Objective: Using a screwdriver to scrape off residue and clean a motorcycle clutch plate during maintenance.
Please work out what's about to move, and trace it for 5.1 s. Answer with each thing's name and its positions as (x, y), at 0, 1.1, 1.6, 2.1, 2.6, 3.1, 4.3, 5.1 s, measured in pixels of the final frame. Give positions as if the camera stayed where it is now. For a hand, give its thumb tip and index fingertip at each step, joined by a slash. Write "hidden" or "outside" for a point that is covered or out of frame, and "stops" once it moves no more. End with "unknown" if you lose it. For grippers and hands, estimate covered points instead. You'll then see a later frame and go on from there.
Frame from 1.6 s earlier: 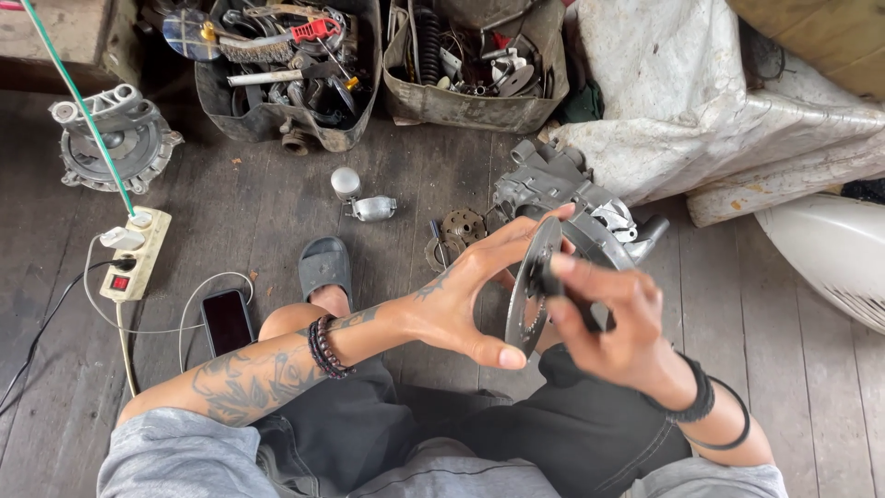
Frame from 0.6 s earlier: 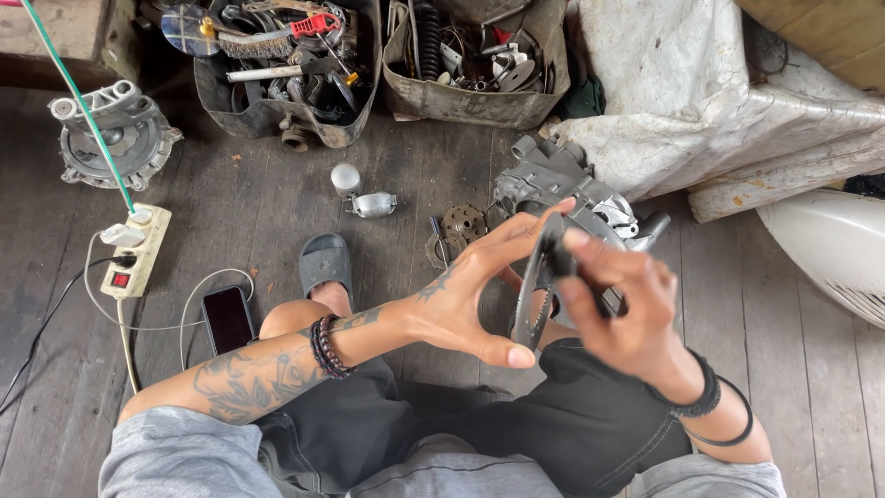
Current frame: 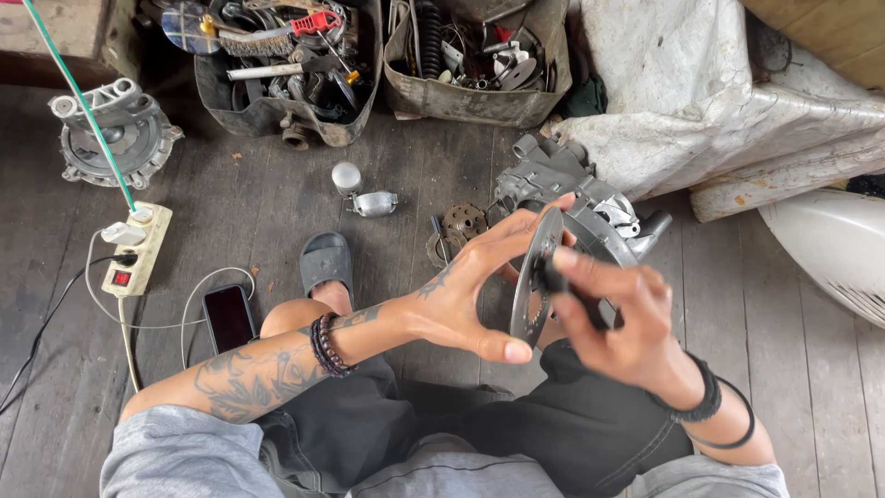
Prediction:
steel clutch plate with toothed centre: (535, 281) (525, 261) (536, 277) (490, 242) (530, 284) (541, 283) (513, 260) (537, 252)
black-handled cleaning brush: (573, 286) (552, 322) (562, 316) (558, 266) (577, 251) (573, 251) (576, 265) (571, 276)
left hand: (527, 359)/(578, 237) (514, 326)/(566, 223) (523, 340)/(565, 206) (467, 301)/(524, 210) (519, 369)/(562, 193) (541, 371)/(561, 193) (502, 338)/(540, 169) (522, 337)/(554, 169)
right hand: (557, 293)/(570, 260) (548, 324)/(546, 286) (560, 319)/(559, 274) (552, 280)/(541, 242) (574, 263)/(588, 220) (572, 266)/(582, 221) (572, 269)/(579, 260) (567, 296)/(574, 270)

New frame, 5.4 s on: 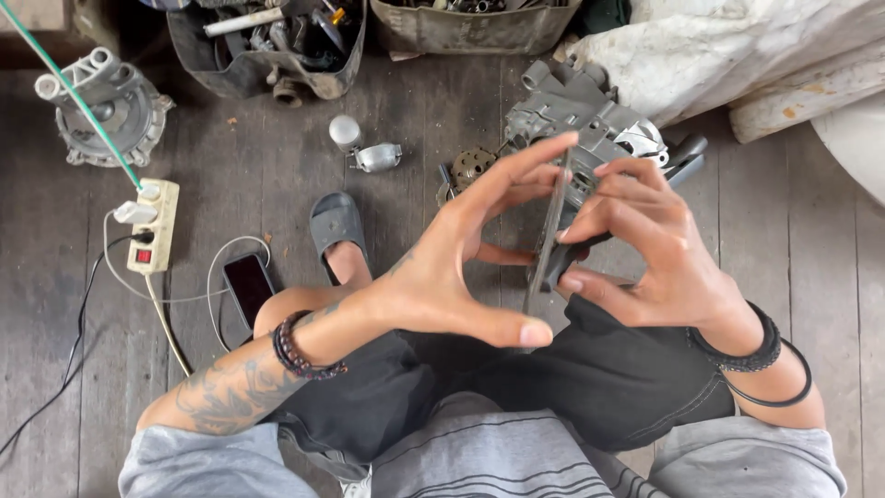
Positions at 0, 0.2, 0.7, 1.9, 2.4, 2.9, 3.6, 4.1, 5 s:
steel clutch plate with toothed centre: (552, 246) (559, 259) (562, 241) (544, 244) (527, 234) (504, 230) (502, 234) (543, 288) (562, 286)
black-handled cleaning brush: (567, 255) (570, 282) (614, 195) (573, 242) (552, 237) (557, 261) (545, 241) (613, 213) (605, 261)
left hand: (541, 330)/(563, 139) (541, 350)/(579, 168) (546, 329)/(577, 162) (538, 329)/(561, 167) (528, 311)/(550, 160) (515, 271)/(516, 156) (489, 201)/(537, 205) (530, 231)/(573, 271) (566, 316)/(584, 215)
right hand: (567, 278)/(574, 250) (568, 303)/(575, 268) (602, 208)/(621, 186) (566, 262)/(583, 249) (552, 248)/(563, 233) (540, 225)/(534, 225) (527, 215)/(536, 224) (606, 229)/(592, 222) (585, 290)/(615, 241)

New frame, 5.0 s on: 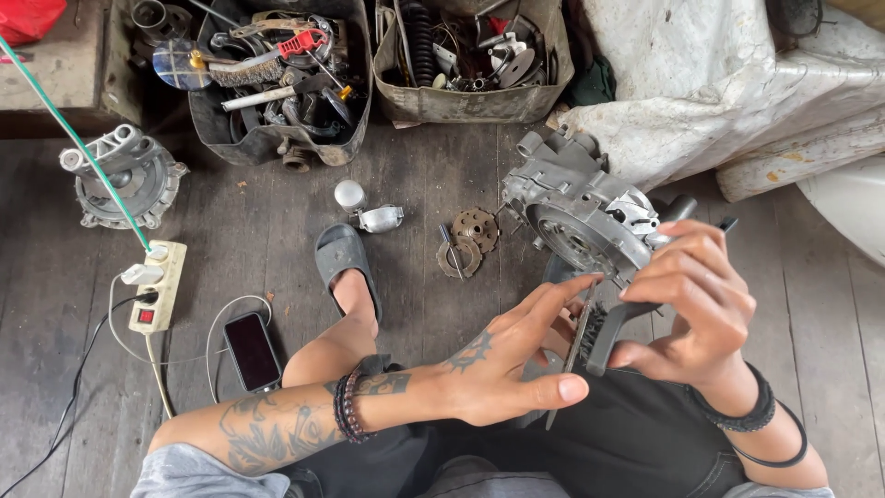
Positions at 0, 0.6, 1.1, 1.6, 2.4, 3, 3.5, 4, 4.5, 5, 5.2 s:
steel clutch plate with toothed centre: (575, 349) (573, 323) (565, 313) (574, 318) (570, 323) (568, 320) (572, 331) (502, 334) (521, 353) (529, 341) (527, 340)
black-handled cleaning brush: (615, 321) (607, 311) (594, 322) (598, 254) (595, 251) (604, 305) (613, 269) (573, 329) (591, 337) (594, 315) (591, 314)
left hand: (580, 383)/(594, 277) (587, 396)/(580, 245) (588, 397)/(564, 219) (586, 389)/(576, 218) (581, 377)/(586, 234) (586, 387)/(580, 222) (574, 336)/(591, 267) (488, 326)/(537, 311) (330, 153)/(327, 146) (334, 168)/(324, 170) (331, 165)/(326, 168)
right hand: (597, 350)/(624, 300) (603, 326)/(608, 315) (586, 339)/(599, 320) (587, 271)/(608, 276) (598, 244)/(607, 272) (594, 310)/(611, 306) (618, 294)/(606, 284) (564, 332)/(548, 330) (553, 348)/(577, 346) (559, 330)/(586, 324) (556, 331)/(588, 323)

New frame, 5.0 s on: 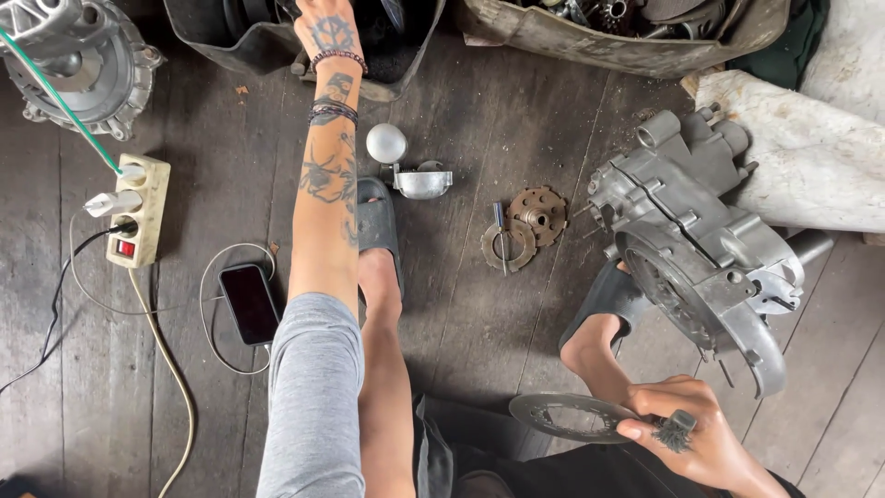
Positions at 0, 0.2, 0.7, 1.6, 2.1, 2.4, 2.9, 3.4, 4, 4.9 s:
steel clutch plate with toothed centre: (574, 418) (572, 416) (580, 411) (583, 411) (577, 407) (575, 402) (574, 394) (571, 406) (580, 388) (569, 375)
black-handled cleaning brush: (671, 429) (668, 426) (682, 410) (687, 414) (680, 410) (674, 406) (680, 409) (732, 423) (658, 338) (634, 336)
grey metal part: hidden hidden hidden (349, 1) (349, 4) (319, 34) (303, 16) hidden hidden hidden
left hand: (346, 6)/(331, 8) (342, 4)/(335, 7) (342, 16)/(342, 22) (302, 5)/(304, 10) (311, 11)/(311, 14) (300, 39)/(297, 47) (327, 55)/(308, 26) (469, 431)/(626, 339) (566, 483)/(609, 319) (566, 465)/(593, 316)
right hand: (617, 425)/(656, 432) (614, 425)/(659, 432) (628, 417)/(656, 427) (632, 419)/(661, 432) (624, 414)/(656, 427) (621, 410)/(652, 422) (624, 409)/(650, 419) (635, 415)/(634, 398) (674, 352)/(660, 331) (623, 359)/(633, 336)

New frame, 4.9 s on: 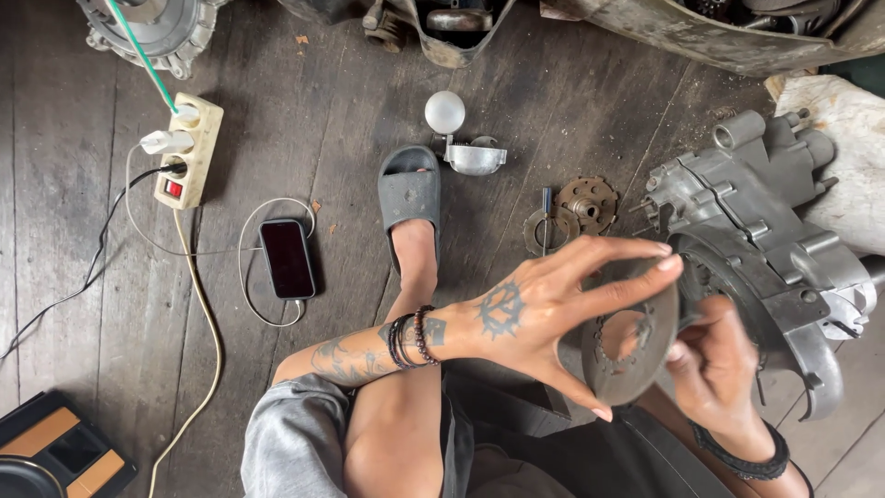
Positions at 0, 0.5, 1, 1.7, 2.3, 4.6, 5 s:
black-handled cleaning brush: (687, 315) (694, 313) (648, 338) (640, 341) (653, 331) outside outside
thin brownish clutch ring: hidden hidden hidden hidden hidden (837, 58) (783, 44)
left hand: (611, 419)/(670, 275) (605, 430)/(674, 281) (609, 426)/(671, 279) (608, 426)/(665, 280) (612, 425)/(670, 283) (609, 410)/(667, 270) (603, 402)/(664, 266)
right hand: (672, 336)/(686, 316) (673, 339)/(683, 309) (644, 356)/(654, 335) (639, 350)/(645, 339) (647, 352)/(648, 339) outside outside

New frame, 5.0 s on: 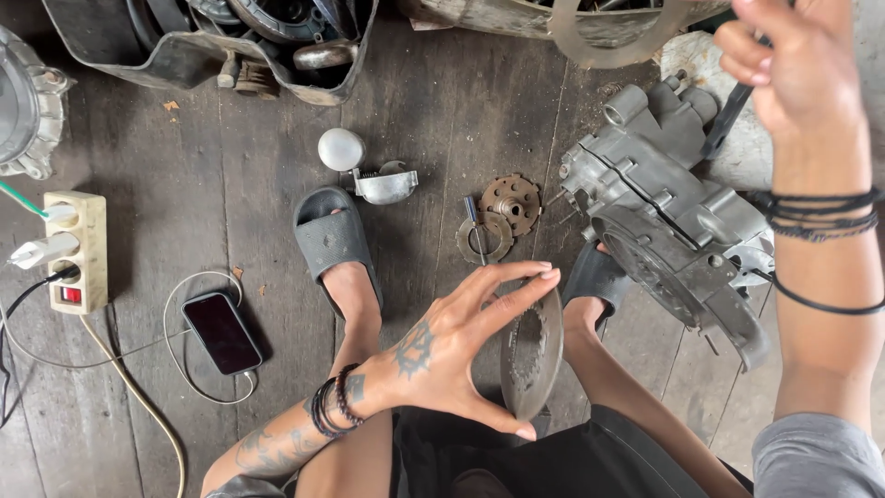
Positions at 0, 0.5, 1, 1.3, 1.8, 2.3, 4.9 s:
steel clutch plate with toothed centre: (532, 349) (408, 219) (409, 230) (415, 232) (410, 227) stops
black-handled cleaning brush: (736, 104) (577, 149) (512, 226) (519, 219) (521, 217) (526, 211) (790, 65)
thin brownish clutch ring: (618, 22) (498, 170) (489, 235) (487, 234) (475, 243) (469, 254) (445, 267)
left hand: (530, 428)/(553, 279) (418, 202)/(423, 207) (413, 218)/(426, 211) (419, 226)/(425, 221) (409, 235)/(394, 204) (413, 239)/(393, 204) (426, 243)/(480, 235)
right hand: outside (560, 166)/(537, 163) (528, 230)/(535, 245) (529, 228)/(528, 243) (524, 232)/(508, 250) (520, 232)/(504, 250) outside

